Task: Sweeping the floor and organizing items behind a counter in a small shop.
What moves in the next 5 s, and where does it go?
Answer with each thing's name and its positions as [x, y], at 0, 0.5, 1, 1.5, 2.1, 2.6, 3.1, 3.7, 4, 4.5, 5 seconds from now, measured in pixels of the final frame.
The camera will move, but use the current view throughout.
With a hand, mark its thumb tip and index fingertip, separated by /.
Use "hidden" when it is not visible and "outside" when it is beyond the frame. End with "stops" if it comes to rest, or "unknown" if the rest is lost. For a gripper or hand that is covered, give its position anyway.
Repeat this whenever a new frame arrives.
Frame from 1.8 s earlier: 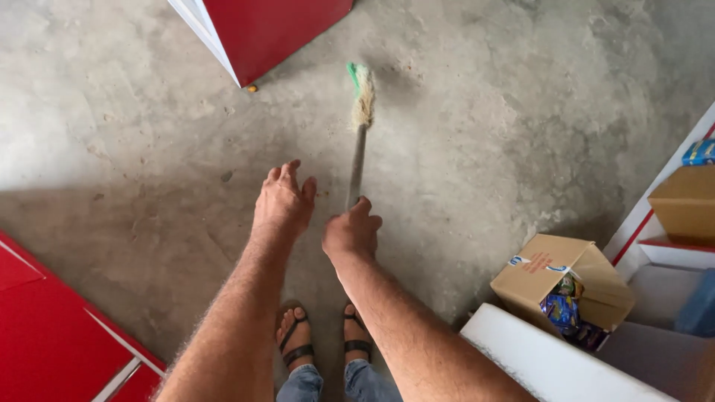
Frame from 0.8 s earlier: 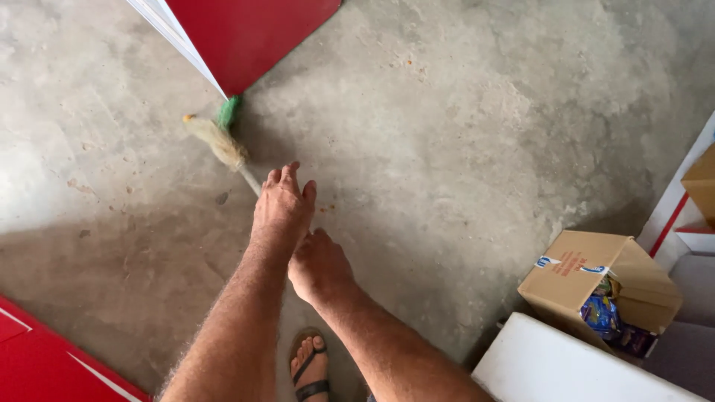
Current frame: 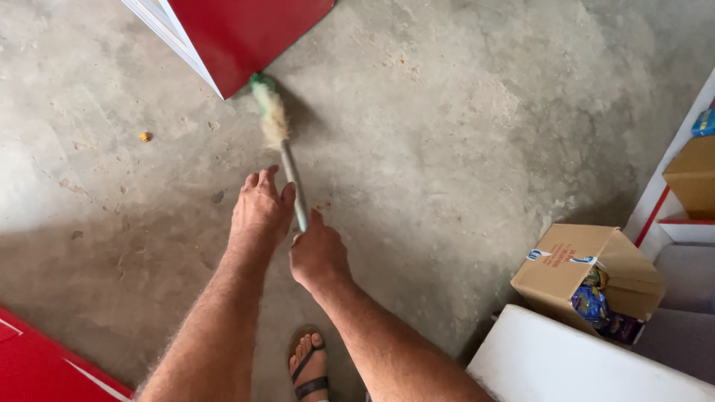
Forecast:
grass broom with green tip and grey handle: [286, 154] [283, 187] [302, 194] [328, 193] [341, 204] [335, 183] [250, 165] [206, 192] [222, 146] [251, 178] [193, 131]
left hand: [291, 185]/[271, 166] [283, 193]/[268, 175] [279, 193]/[263, 175] [278, 193]/[262, 174] [277, 191]/[261, 172] [269, 194]/[253, 179] [264, 186]/[249, 172] [272, 182]/[258, 168] [271, 165]/[252, 152] [227, 117]/[204, 111] [148, 119]/[120, 125]
right hand: [298, 237]/[310, 217] [263, 312]/[303, 279] [275, 272]/[307, 251] [289, 264]/[322, 243] [304, 253]/[300, 271] [267, 262]/[312, 233] [224, 258]/[265, 238] [170, 288]/[201, 249] [266, 242]/[276, 214] [299, 194]/[290, 193] [250, 168]/[251, 172]

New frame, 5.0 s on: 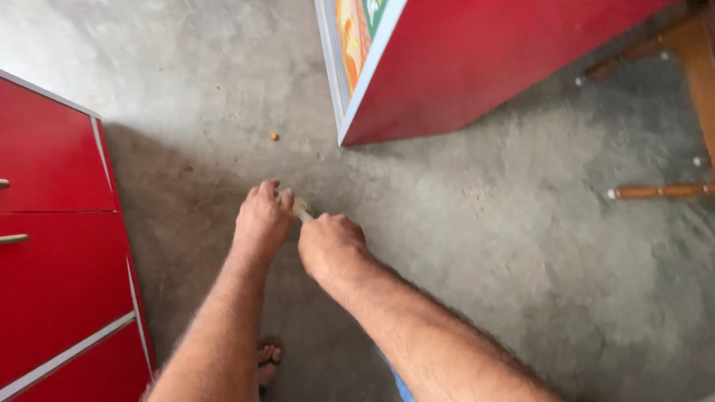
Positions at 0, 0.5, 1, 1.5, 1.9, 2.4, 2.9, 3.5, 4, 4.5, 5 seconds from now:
grass broom with green tip and grey handle: [304, 214] [320, 209] [362, 254] [401, 295] [419, 311] [406, 308] [413, 298] [432, 320] [423, 316] [412, 305] [387, 229]
left hand: [289, 193]/[274, 183] [302, 193]/[280, 191] [362, 260]/[336, 264] [411, 273]/[387, 280] [420, 276]/[402, 283] [408, 283]/[394, 290] [410, 286]/[397, 292] [421, 288]/[406, 296] [422, 283]/[406, 290] [417, 277]/[401, 283] [419, 273]/[403, 279]
right hand: [316, 246]/[315, 244] [354, 240]/[349, 232] [423, 270]/[404, 253] [470, 283]/[455, 276] [465, 286]/[451, 281] [444, 268]/[433, 265] [442, 264]/[436, 258] [457, 263]/[443, 277] [452, 258]/[440, 276] [445, 253]/[430, 261] [423, 221]/[407, 215]

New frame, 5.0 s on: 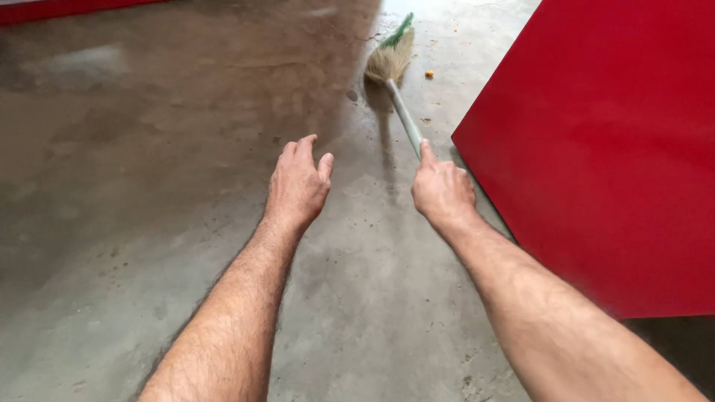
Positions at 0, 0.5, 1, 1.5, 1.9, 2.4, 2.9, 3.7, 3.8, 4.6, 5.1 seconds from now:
grass broom with green tip and grey handle: [394, 94] [255, 146] [277, 110] [375, 66] [249, 77] outside outside outside outside outside outside
left hand: [328, 156]/[311, 137] [331, 159]/[314, 139] [327, 142]/[309, 121] [332, 134]/[314, 114] [330, 104]/[311, 83] outside outside outside outside outside outside
right hand: [419, 170]/[421, 143] [367, 217]/[352, 185] [350, 196]/[343, 163] [400, 143]/[409, 122] [351, 157]/[342, 128] [387, 23]/[379, 4] outside outside outside outside outside

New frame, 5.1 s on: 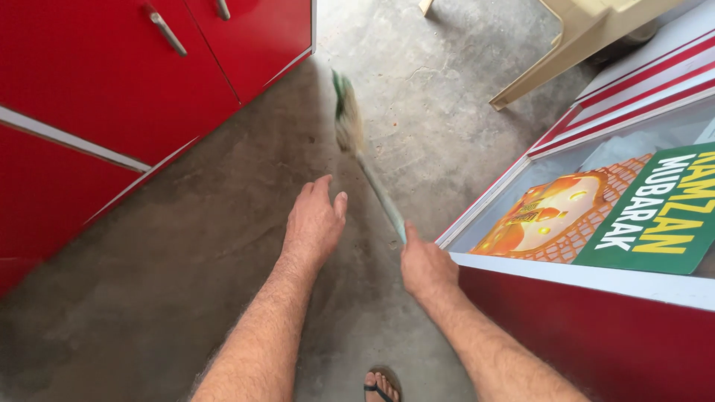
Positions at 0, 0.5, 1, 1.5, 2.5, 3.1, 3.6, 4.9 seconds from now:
grass broom with green tip and grey handle: [363, 163] [418, 146] [376, 196] [394, 204] [431, 110] [421, 88] [410, 85] [444, 87]
small orange piece of debris: [385, 190] [385, 190] [397, 210] [448, 57] [395, 3] outside stops
left hand: [342, 195]/[326, 177] [360, 167]/[351, 147] [385, 160]/[380, 144] [408, 145]/[405, 130] [417, 111]/[411, 100] [412, 103]/[408, 92] [414, 101]/[410, 89] [404, 102]/[401, 89]
right hand: [406, 249]/[411, 224] [377, 233]/[401, 223] [347, 199]/[355, 205] [333, 207]/[334, 218] [388, 163]/[404, 163] [377, 145]/[395, 146] [370, 140]/[388, 136] [421, 134]/[435, 131]

